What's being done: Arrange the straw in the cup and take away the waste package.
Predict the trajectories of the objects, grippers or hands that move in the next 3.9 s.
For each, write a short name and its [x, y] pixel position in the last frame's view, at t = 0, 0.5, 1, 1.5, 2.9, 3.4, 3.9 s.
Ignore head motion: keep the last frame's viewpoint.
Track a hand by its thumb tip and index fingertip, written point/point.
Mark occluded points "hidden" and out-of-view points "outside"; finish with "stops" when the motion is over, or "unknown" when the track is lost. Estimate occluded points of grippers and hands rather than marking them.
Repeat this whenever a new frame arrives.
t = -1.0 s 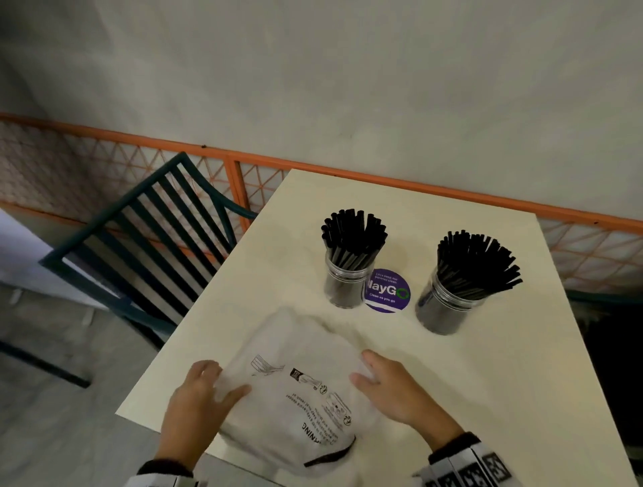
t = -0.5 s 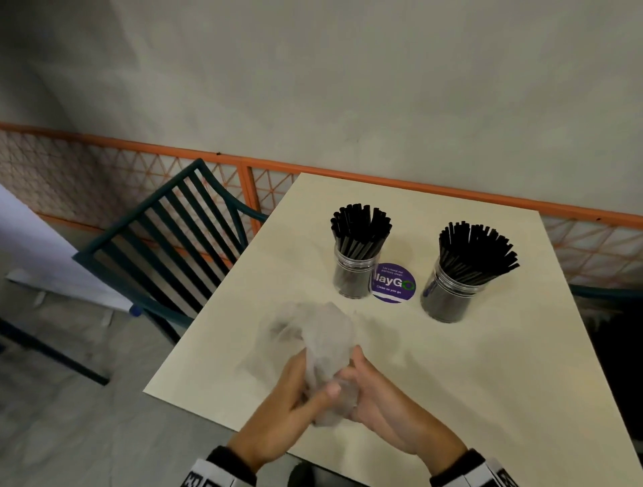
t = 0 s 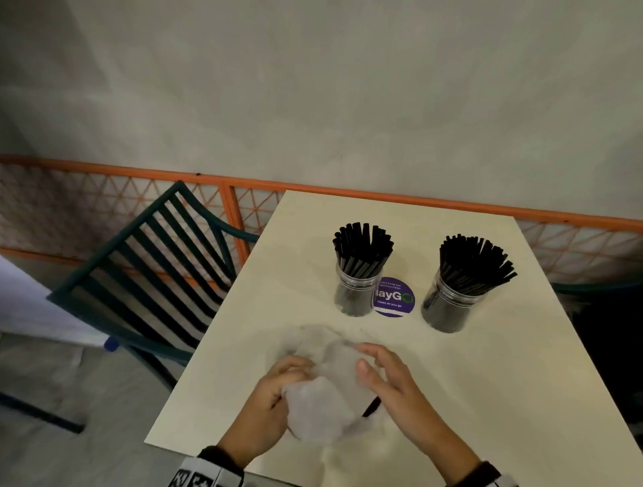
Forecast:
white plastic bag with black print: [325, 399] [317, 399] [264, 381] [272, 392] [419, 459] outside hidden
translucent plastic wrapper: [301, 343] [301, 343] [301, 343] [307, 372] [421, 403] outside hidden
left hand: [308, 392]/[322, 398] [295, 392]/[310, 338] [265, 377]/[274, 361] [278, 385]/[294, 367] [415, 433]/[420, 371] outside unknown
right hand: [364, 376]/[352, 345] [319, 395]/[313, 372] [342, 362]/[355, 325] [344, 402]/[334, 386] [425, 445]/[416, 425] outside unknown

